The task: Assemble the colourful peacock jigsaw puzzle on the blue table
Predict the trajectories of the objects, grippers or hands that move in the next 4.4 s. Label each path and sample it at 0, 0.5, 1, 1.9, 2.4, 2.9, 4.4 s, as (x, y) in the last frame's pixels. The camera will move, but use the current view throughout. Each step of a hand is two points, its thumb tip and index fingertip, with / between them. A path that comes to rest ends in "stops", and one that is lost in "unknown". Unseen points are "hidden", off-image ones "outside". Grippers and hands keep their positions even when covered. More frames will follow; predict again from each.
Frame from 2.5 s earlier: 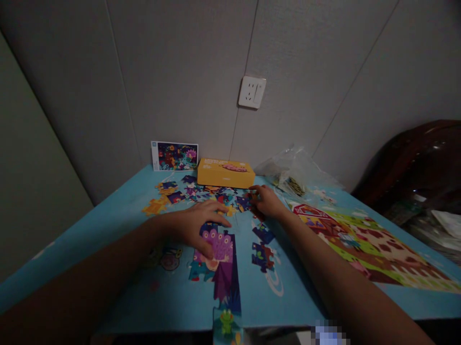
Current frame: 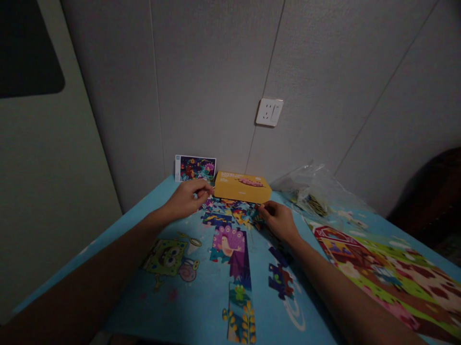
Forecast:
yellow puzzle piece: (182, 215) (187, 207) (192, 204) (186, 205) (186, 203) (196, 201) (197, 200)
teal patterned puzzle piece: (259, 217) (245, 227) (243, 214) (247, 215) (251, 221) stops
left hand: (207, 194)/(210, 197) (236, 228)/(236, 224) (196, 207)/(183, 203) (188, 211)/(183, 210) (187, 209)/(181, 206) (194, 217)/(190, 210) (179, 191)/(169, 199)
right hand: (259, 207)/(260, 212) (243, 219)/(243, 217) (248, 220)/(249, 218) (251, 219)/(252, 217) (270, 216)/(267, 216) stops

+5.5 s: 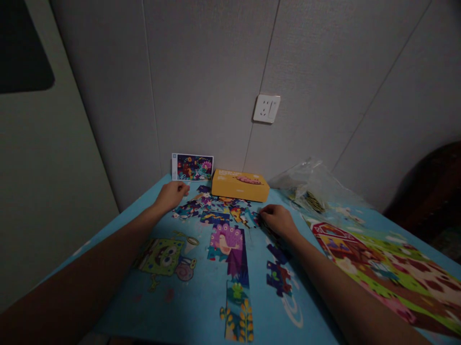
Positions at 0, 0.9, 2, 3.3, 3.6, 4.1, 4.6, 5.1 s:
purple and orange puzzle piece: hidden hidden (189, 209) (206, 228) (205, 237) (204, 228) (206, 229) (204, 236)
red puzzle piece: (184, 188) (191, 195) stops
left hand: (191, 187)/(189, 193) (193, 197)/(182, 197) (191, 213)/(185, 207) (212, 224)/(208, 217) (210, 236)/(204, 233) (212, 226)/(203, 224) (213, 228)/(204, 226) (209, 234)/(198, 235)

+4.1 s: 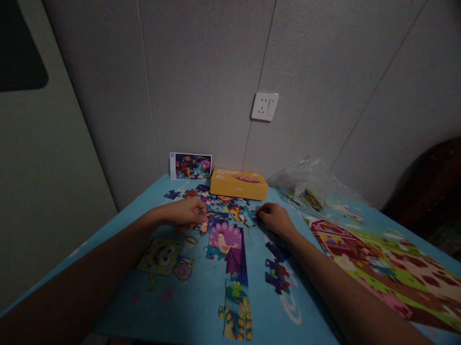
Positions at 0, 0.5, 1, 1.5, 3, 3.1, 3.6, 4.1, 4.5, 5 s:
left hand: (211, 224)/(201, 223) (211, 226)/(202, 225) (207, 233)/(196, 234) (209, 216)/(203, 218) (212, 221)/(207, 218) (212, 223)/(207, 218) (215, 225)/(219, 216) (215, 228)/(209, 227) (214, 227)/(212, 226) (222, 229)/(228, 228)
right hand: (262, 214)/(258, 214) (262, 214)/(258, 214) (262, 214)/(258, 213) (262, 214)/(258, 213) (251, 214)/(252, 217) (247, 215)/(251, 218) (249, 216)/(251, 218) stops

